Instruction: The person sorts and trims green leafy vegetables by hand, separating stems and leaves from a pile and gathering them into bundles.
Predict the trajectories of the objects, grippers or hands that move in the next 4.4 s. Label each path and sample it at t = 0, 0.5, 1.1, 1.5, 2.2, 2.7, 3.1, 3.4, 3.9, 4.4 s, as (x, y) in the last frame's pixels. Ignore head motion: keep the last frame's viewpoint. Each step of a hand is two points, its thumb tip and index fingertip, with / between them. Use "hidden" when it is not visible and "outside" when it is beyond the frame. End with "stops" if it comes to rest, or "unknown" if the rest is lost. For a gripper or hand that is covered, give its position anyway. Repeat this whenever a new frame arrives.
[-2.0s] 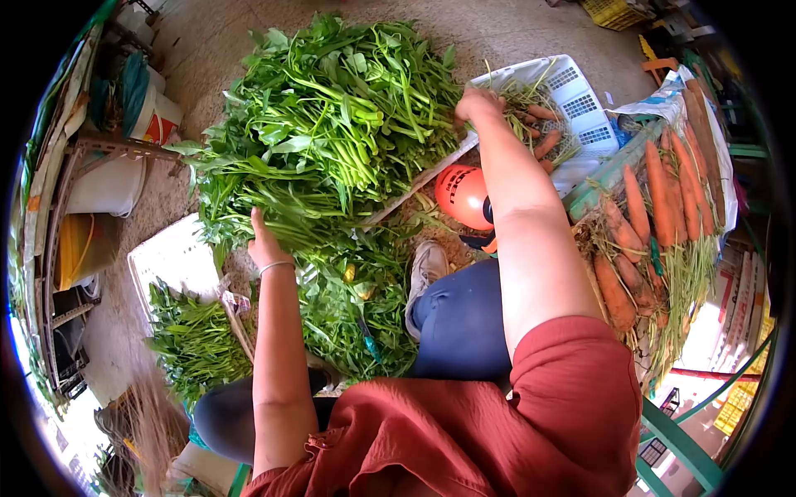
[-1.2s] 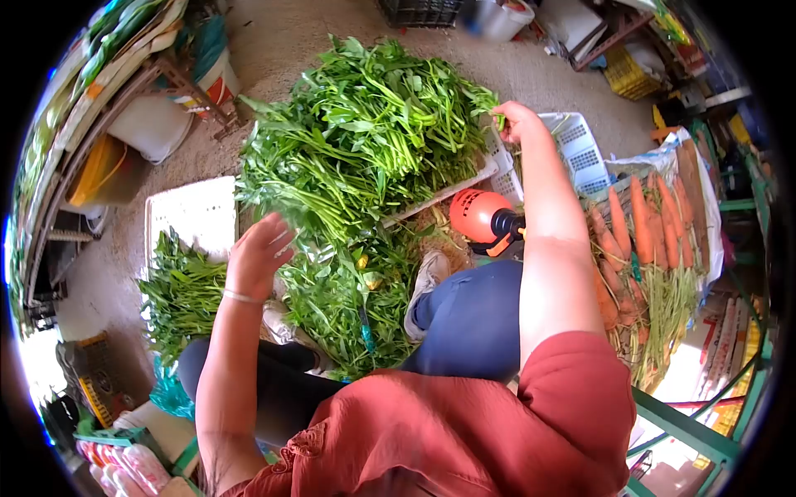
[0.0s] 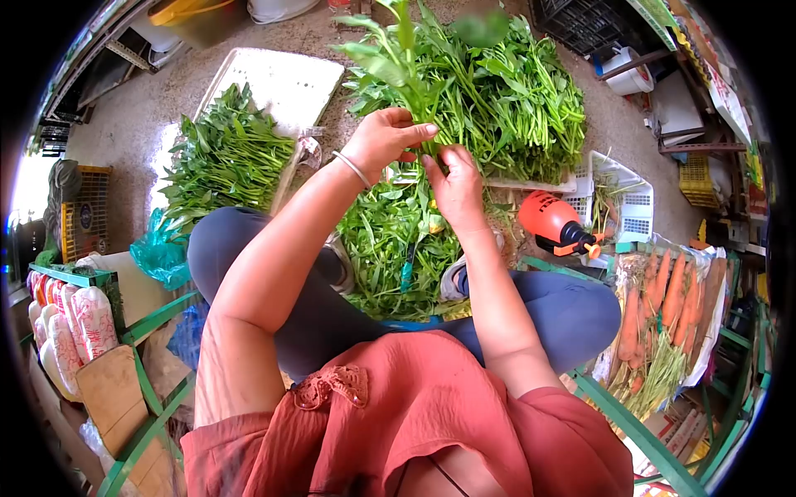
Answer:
bunch of leafy water spinach: (408, 77) (388, 101) (388, 103) (370, 92) (369, 98) (368, 104) (328, 90) (361, 140) (384, 114) (386, 119)
left hand: (433, 127)/(426, 123) (405, 131)/(414, 126) (406, 129)/(413, 128) (390, 125)/(388, 126) (395, 116)/(389, 120) (395, 127)/(390, 132) (366, 123)/(363, 121) (401, 150)/(394, 148) (422, 132)/(413, 129) (400, 134)/(401, 137)
right hand: (426, 158)/(435, 151) (442, 149)/(400, 154) (424, 136)/(408, 146) (409, 235)/(422, 229) (427, 170)/(422, 177) (405, 168)/(404, 172) (423, 213)/(431, 211) (427, 131)/(434, 126) (425, 144)/(426, 143) (432, 140)/(436, 130)

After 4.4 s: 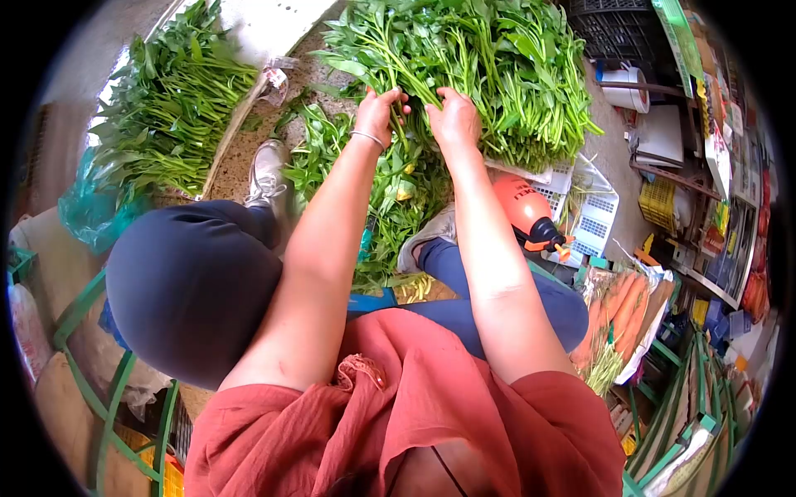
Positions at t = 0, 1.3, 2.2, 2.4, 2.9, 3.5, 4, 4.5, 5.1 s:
bunch of leafy water spinach: (383, 65) (374, 79) (376, 85) (375, 83) (379, 83) (361, 79) (396, 76) (389, 72) (322, 60)
left hand: (396, 87)/(395, 90) (394, 97)/(399, 102) (397, 105)/(398, 103) (396, 105)/(398, 103) (400, 111)/(403, 108) (367, 86)/(371, 84) (439, 99)/(436, 104) (426, 99)/(409, 100) (386, 62)/(382, 71)
right hand: (434, 103)/(440, 93) (399, 113)/(406, 113) (420, 135)/(417, 130) (420, 114)/(425, 112) (422, 115)/(428, 113) (462, 114)/(464, 102) (450, 129)/(451, 119) (482, 112)/(494, 106) (498, 103)/(497, 106)

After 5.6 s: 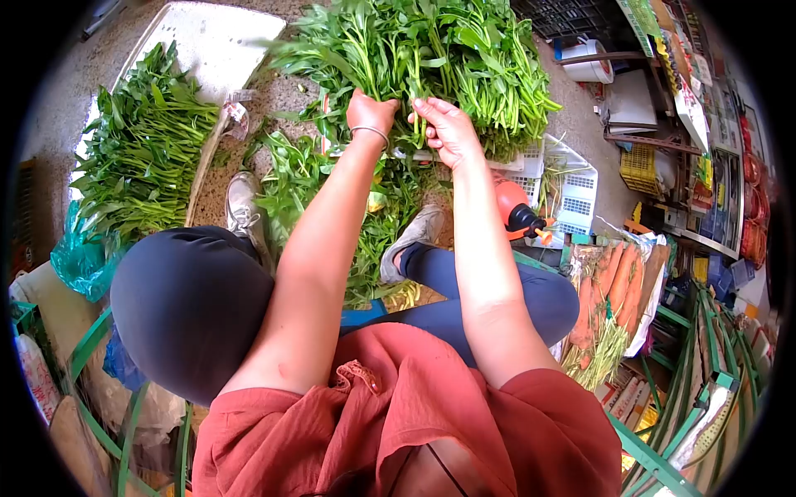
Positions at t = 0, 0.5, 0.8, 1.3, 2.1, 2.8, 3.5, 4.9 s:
bunch of leafy water spinach: (354, 68) (353, 85) (357, 84) (356, 79) (344, 83) (319, 89) (318, 132) (268, 137)
left hand: (397, 106)/(369, 100) (378, 101)/(387, 101) (390, 102)/(393, 98) (379, 97)/(387, 95) (380, 100)/(379, 96) (352, 104)/(352, 107) (341, 132)/(344, 136) (283, 140)/(287, 140)
right hand: (417, 102)/(416, 105) (401, 104)/(411, 96) (398, 99)/(407, 101) (394, 173)/(394, 182) (411, 157)/(438, 144) (427, 156)/(435, 166) (394, 149)/(397, 147) (365, 158)/(374, 151)

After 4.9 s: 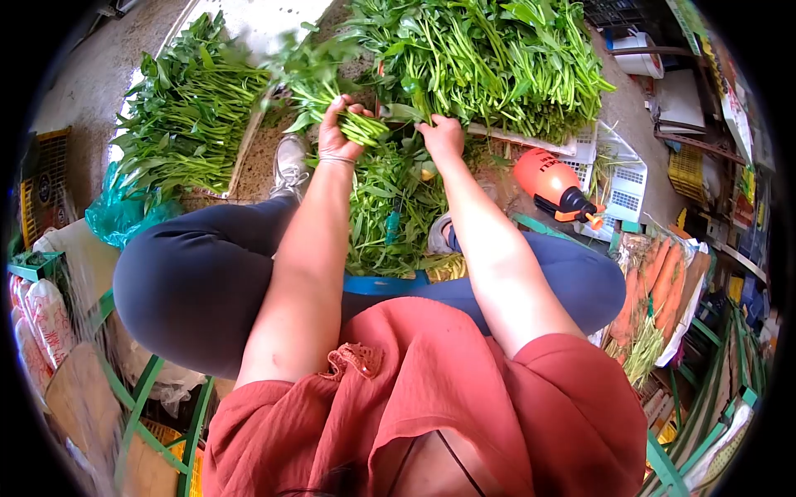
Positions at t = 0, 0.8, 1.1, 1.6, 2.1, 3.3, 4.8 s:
bunch of leafy water spinach: (323, 94) (390, 106) (398, 126) (337, 117) (361, 96) (373, 82) (385, 67)
left hand: (339, 99)/(342, 98) (420, 127)/(424, 127) (434, 169)/(438, 165) (387, 130)/(390, 120) (393, 108)/(400, 100) (407, 96)/(409, 97) (415, 80)/(418, 83)
right hand: (419, 126)/(429, 119) (425, 142)/(429, 139) (445, 154)/(446, 164) (433, 193)/(436, 187) (424, 175)/(423, 178) (429, 143)/(435, 149) (433, 111)/(442, 109)

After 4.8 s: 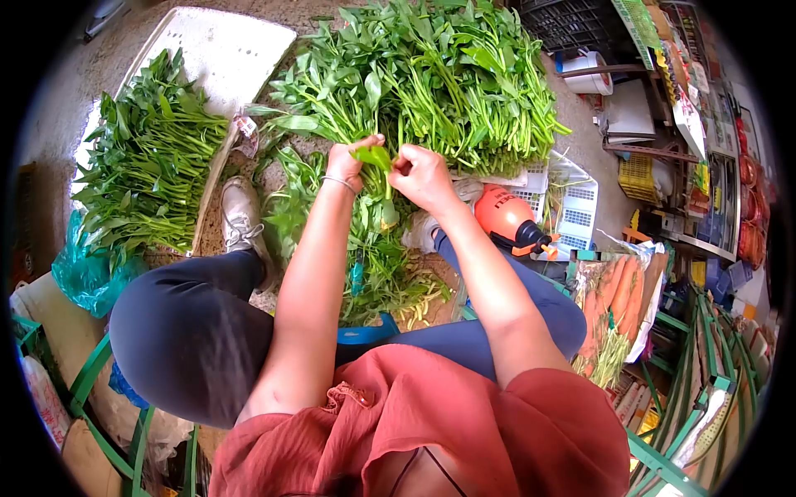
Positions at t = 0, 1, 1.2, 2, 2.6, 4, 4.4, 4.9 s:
bunch of leafy water spinach: (346, 122) (344, 142) (344, 131) (342, 129) (357, 132) (360, 136) (351, 139) (342, 137)
left hand: (376, 135)/(378, 137) (369, 150)/(383, 138) (359, 153)/(375, 139) (349, 150)/(372, 131) (380, 153)/(394, 146) (370, 153)/(389, 139) (362, 150)/(377, 139) (351, 147)/(365, 132)
right hand: (395, 171)/(404, 169) (392, 147)/(399, 140) (398, 131)/(413, 134) (398, 84)/(401, 83) (426, 165)/(431, 171) (411, 169)/(413, 156) (425, 162)/(427, 154) (439, 176)/(439, 176)

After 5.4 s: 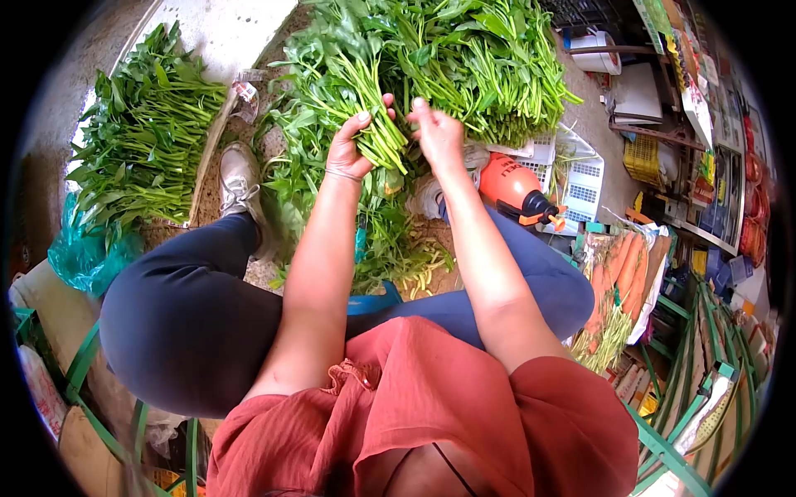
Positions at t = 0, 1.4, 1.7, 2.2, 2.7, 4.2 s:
bunch of leafy water spinach: (357, 99) (360, 101) (348, 97) (339, 99) (360, 92) (349, 90)
left hand: (364, 115)/(385, 99) (364, 115)/(383, 101) (351, 117)/(373, 96) (351, 115)/(367, 93) (370, 108)/(389, 92) (358, 100)/(383, 87)
right hand: (411, 111)/(414, 117) (391, 113)/(402, 98) (416, 82)/(431, 74) (440, 89)/(441, 93) (410, 114)/(409, 107) (430, 90)/(424, 88)

